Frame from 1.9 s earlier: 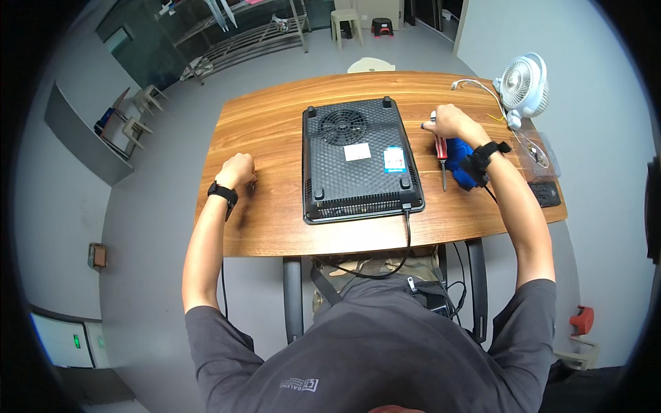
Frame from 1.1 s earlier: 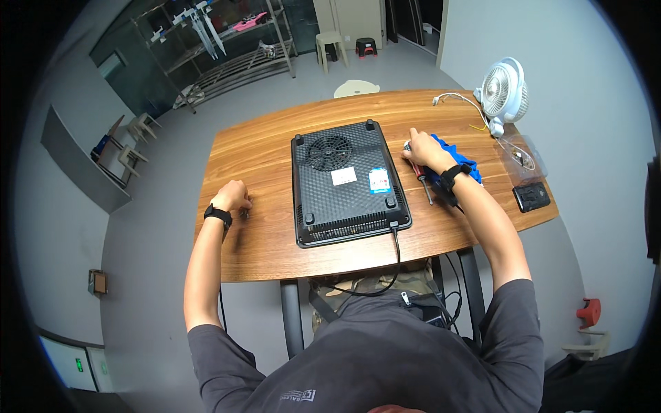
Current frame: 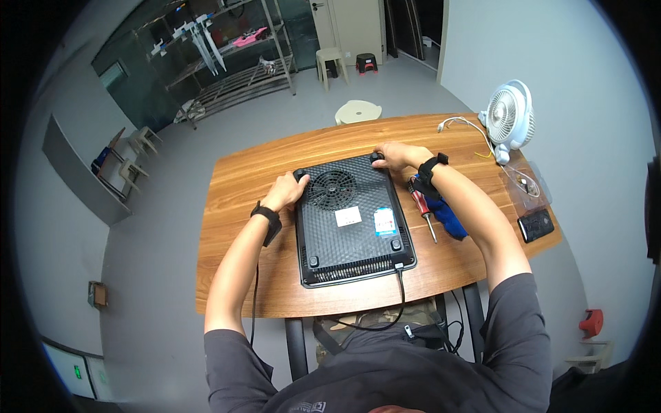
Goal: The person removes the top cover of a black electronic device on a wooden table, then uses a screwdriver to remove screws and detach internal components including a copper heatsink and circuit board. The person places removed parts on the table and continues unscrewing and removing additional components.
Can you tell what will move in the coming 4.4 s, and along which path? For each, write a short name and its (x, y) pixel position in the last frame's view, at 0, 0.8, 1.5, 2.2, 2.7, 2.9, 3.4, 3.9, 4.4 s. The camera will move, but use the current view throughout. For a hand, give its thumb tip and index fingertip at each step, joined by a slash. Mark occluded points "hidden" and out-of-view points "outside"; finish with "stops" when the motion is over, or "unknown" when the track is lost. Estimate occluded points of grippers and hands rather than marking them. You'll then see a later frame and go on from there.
black induction cooker housing with copper coil: (350, 218) (350, 215) (344, 211) (273, 200) (259, 207) (253, 209) (279, 187) (346, 205) (347, 217)
left hand: (307, 177)/(292, 182) (300, 170)/(293, 190) (380, 178)/(341, 149) (277, 170)/(257, 136) (234, 181)/(227, 150) (220, 181)/(215, 150) (221, 173)/(223, 144) (294, 207)/(293, 198) (293, 219)/(287, 209)
right hand: (371, 164)/(377, 154) (366, 155)/(367, 141) (341, 127)/(354, 112) (289, 118)/(299, 123) (315, 207)/(322, 216) (307, 208)/(320, 220) (331, 181)/(341, 195) (395, 186)/(405, 191) (397, 201)/(405, 204)

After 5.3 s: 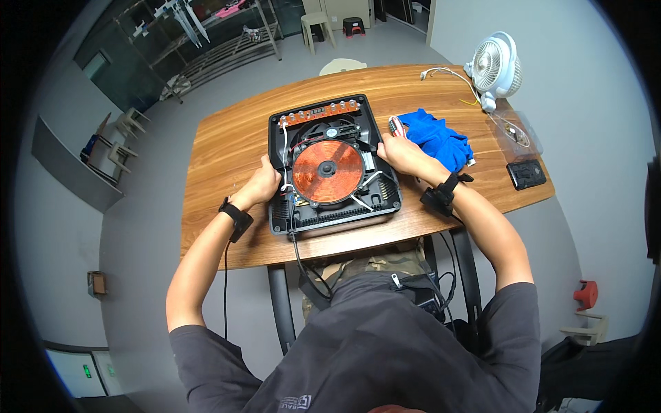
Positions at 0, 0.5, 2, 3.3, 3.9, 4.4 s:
red and white flag-pattern screwdriver: (399, 131) (399, 131) (404, 136) (338, 110) (345, 110) (352, 111)
left hand: (275, 172)/(267, 158) (278, 171)/(267, 157) (282, 172)/(271, 164) (350, 120)/(348, 112) (360, 126)/(349, 119) (358, 119)/(353, 115)
right hand: (378, 146)/(386, 147) (379, 147)/(385, 146) (400, 123)/(409, 111) (339, 104)/(349, 85) (335, 89)/(353, 78) (339, 90)/(345, 86)

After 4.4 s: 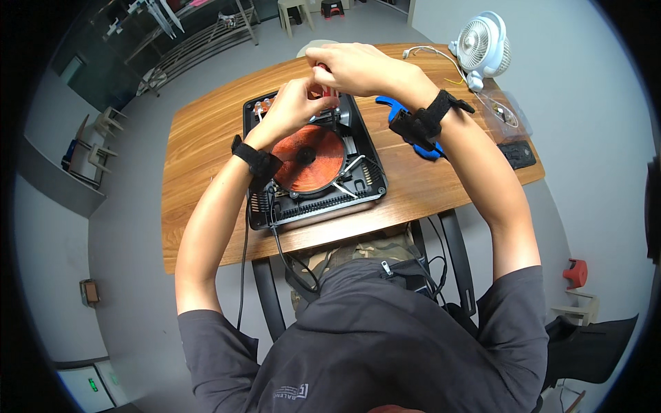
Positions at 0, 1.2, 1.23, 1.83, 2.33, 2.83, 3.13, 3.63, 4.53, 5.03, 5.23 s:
left hand: (337, 100)/(331, 97) (333, 107)/(326, 96) (334, 107)/(325, 96) (338, 107)/(329, 95) (334, 108)/(327, 99) (334, 109)/(326, 100) (336, 107)/(326, 95) (342, 107)/(330, 101) (334, 116)/(324, 105) (335, 113)/(327, 100) (325, 127)/(325, 118)
right hand: (315, 70)/(321, 66) (306, 74)/(324, 70) (306, 73)/(325, 69) (310, 76)/(325, 68) (312, 74)/(320, 61) (314, 78)/(323, 67) (315, 79)/(323, 70) (317, 80)/(328, 67) (310, 86)/(321, 65) (308, 73)/(326, 60) (311, 73)/(329, 60)

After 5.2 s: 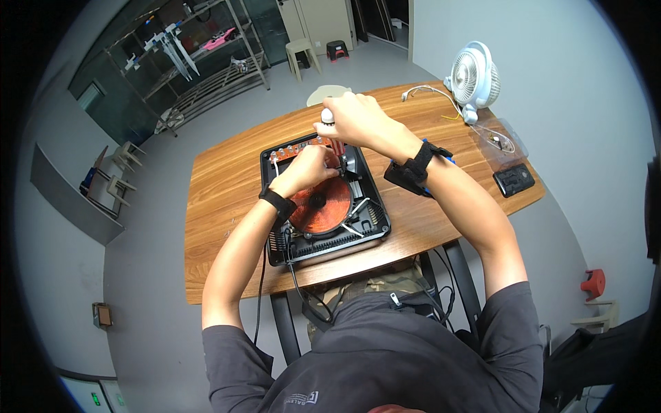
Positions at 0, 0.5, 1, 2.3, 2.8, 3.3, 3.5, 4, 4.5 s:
red and white flag-pattern screwdriver: (336, 145) (345, 142) (349, 146) (316, 168) (310, 168) stops
small metal screw: (342, 173) (343, 173) (344, 167) (245, 219) hidden hidden hidden hidden hidden
left hand: (334, 174)/(333, 165) (339, 177)/(338, 173) (337, 168)/(331, 167) (242, 217)/(240, 216) (234, 221)/(234, 217) (233, 236)/(233, 227) (233, 236)/(233, 230) (218, 248)/(217, 244) (208, 239)/(208, 234)
right hand: (317, 127)/(332, 114) (330, 121)/(345, 112) (336, 124)/(358, 118) (297, 147)/(320, 137) (293, 149)/(314, 139) (292, 148)/(313, 139) (290, 149)/(312, 138) (289, 149)/(311, 137) (290, 146)/(310, 132)

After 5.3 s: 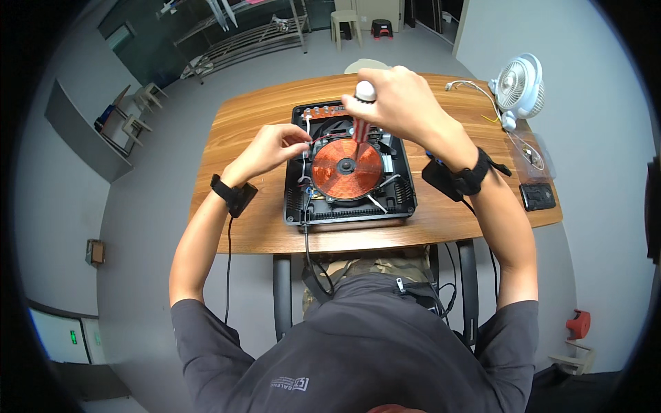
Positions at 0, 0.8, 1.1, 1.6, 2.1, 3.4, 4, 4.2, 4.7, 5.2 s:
red and white flag-pattern screwdriver: (360, 127) (320, 172) stops
left hand: (305, 149)/(308, 140) (321, 185)/(325, 175) (319, 184)/(323, 174) (321, 182)/(326, 174) (322, 185)/(322, 171) (332, 183)/(333, 169) (325, 183)/(323, 170) (329, 185)/(325, 171) (330, 182)/(322, 170) (330, 181)/(320, 168)
right hand: (343, 101)/(364, 91) (301, 159)/(316, 139) (300, 159)/(313, 136) (301, 159)/(317, 139) (304, 157)/(321, 138) (305, 151)/(323, 137) (302, 166)/(320, 145) (299, 158)/(315, 138) (308, 153)/(324, 138) (309, 154)/(317, 135)

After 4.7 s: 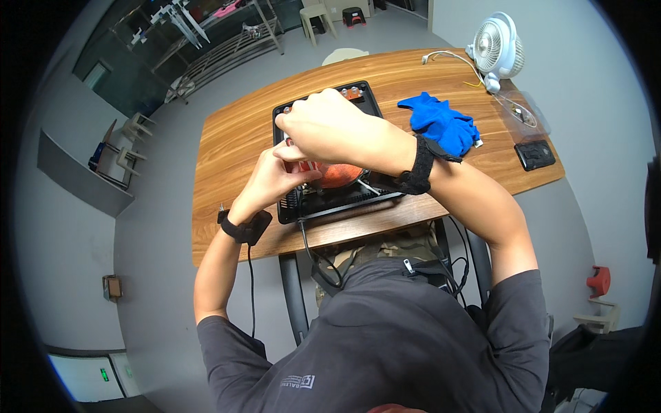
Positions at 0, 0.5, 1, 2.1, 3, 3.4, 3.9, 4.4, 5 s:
red and white flag-pattern screwdriver: (304, 166) (303, 165) (305, 165) (301, 155) (323, 126) (372, 86) (414, 127) (412, 137) (402, 122)
small metal screw: hidden hidden hidden (318, 192) (247, 182) (249, 185) hidden hidden hidden
left hand: (317, 175)/(307, 164) (316, 174)/(305, 163) (323, 176)/(313, 162) (313, 194)/(314, 186) (246, 186)/(244, 184) (247, 182)/(243, 178) (261, 173)/(255, 172) (283, 168)/(277, 164) (305, 166)/(299, 164)
right hand: (286, 150)/(300, 133) (288, 151)/(293, 131) (283, 155)/(304, 135) (283, 140)/(299, 116) (307, 106)/(330, 88) (361, 59)/(381, 57) (401, 112)/(416, 108) (397, 124)/(413, 120) (369, 139)/(383, 140)

